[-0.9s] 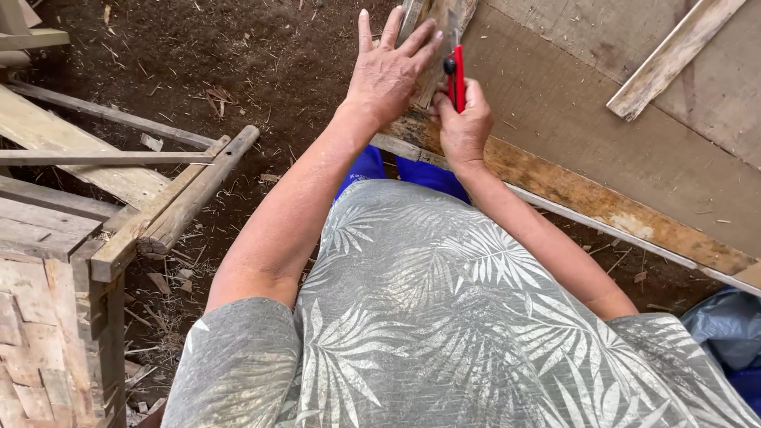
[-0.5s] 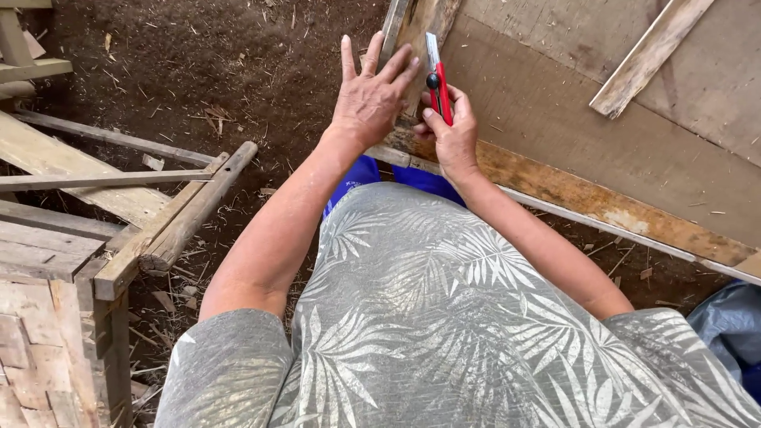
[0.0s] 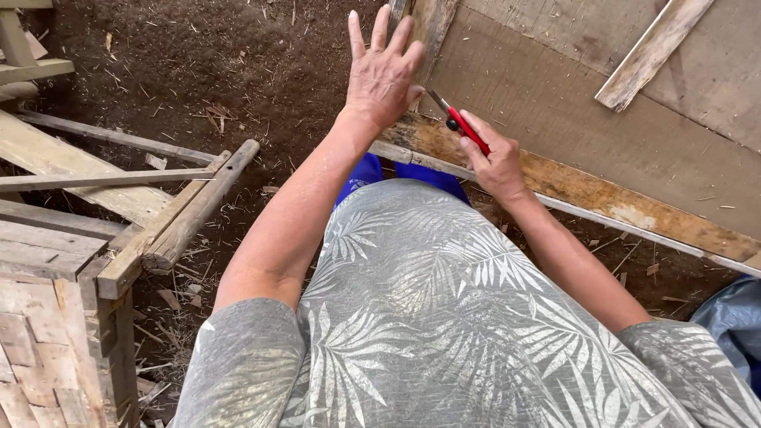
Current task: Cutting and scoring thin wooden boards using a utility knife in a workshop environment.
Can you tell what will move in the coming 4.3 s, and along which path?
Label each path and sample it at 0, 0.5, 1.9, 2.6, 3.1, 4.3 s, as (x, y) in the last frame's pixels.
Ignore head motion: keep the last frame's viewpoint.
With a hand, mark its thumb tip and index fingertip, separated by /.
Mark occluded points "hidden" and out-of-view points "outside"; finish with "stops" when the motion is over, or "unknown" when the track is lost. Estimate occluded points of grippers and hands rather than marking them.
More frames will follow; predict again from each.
red utility knife: (463, 125) (434, 126) (420, 123) (415, 122) (410, 116) (425, 118)
left hand: (421, 94)/(415, 54) (420, 99)/(447, 25) stops
right hand: (461, 140)/(465, 111) (446, 137)/(436, 113) (445, 133)/(426, 114) (441, 133)/(424, 110) (437, 126)/(414, 108) (458, 129)/(431, 109)

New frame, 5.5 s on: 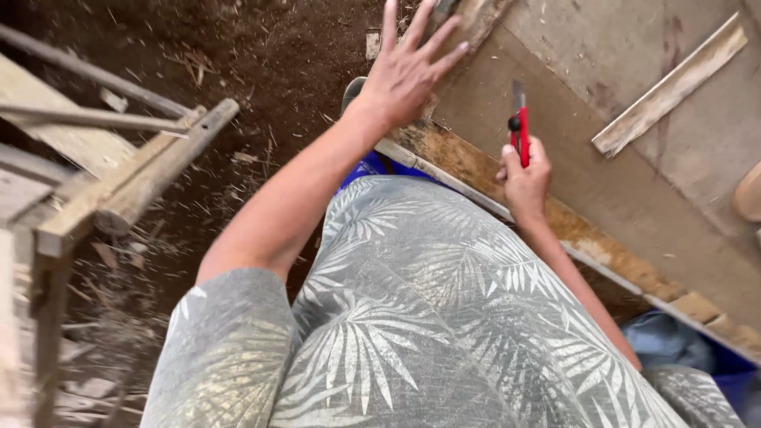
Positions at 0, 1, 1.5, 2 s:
red utility knife: (521, 130) (514, 129) (554, 152) (546, 171)
left hand: (422, 91)/(471, 45) (439, 105)/(475, 61) (451, 74)/(462, 67) (459, 60)/(461, 19)
right hand: (507, 148)/(509, 143) (501, 144)/(507, 136) (539, 160)/(538, 156) (537, 165)/(538, 165)

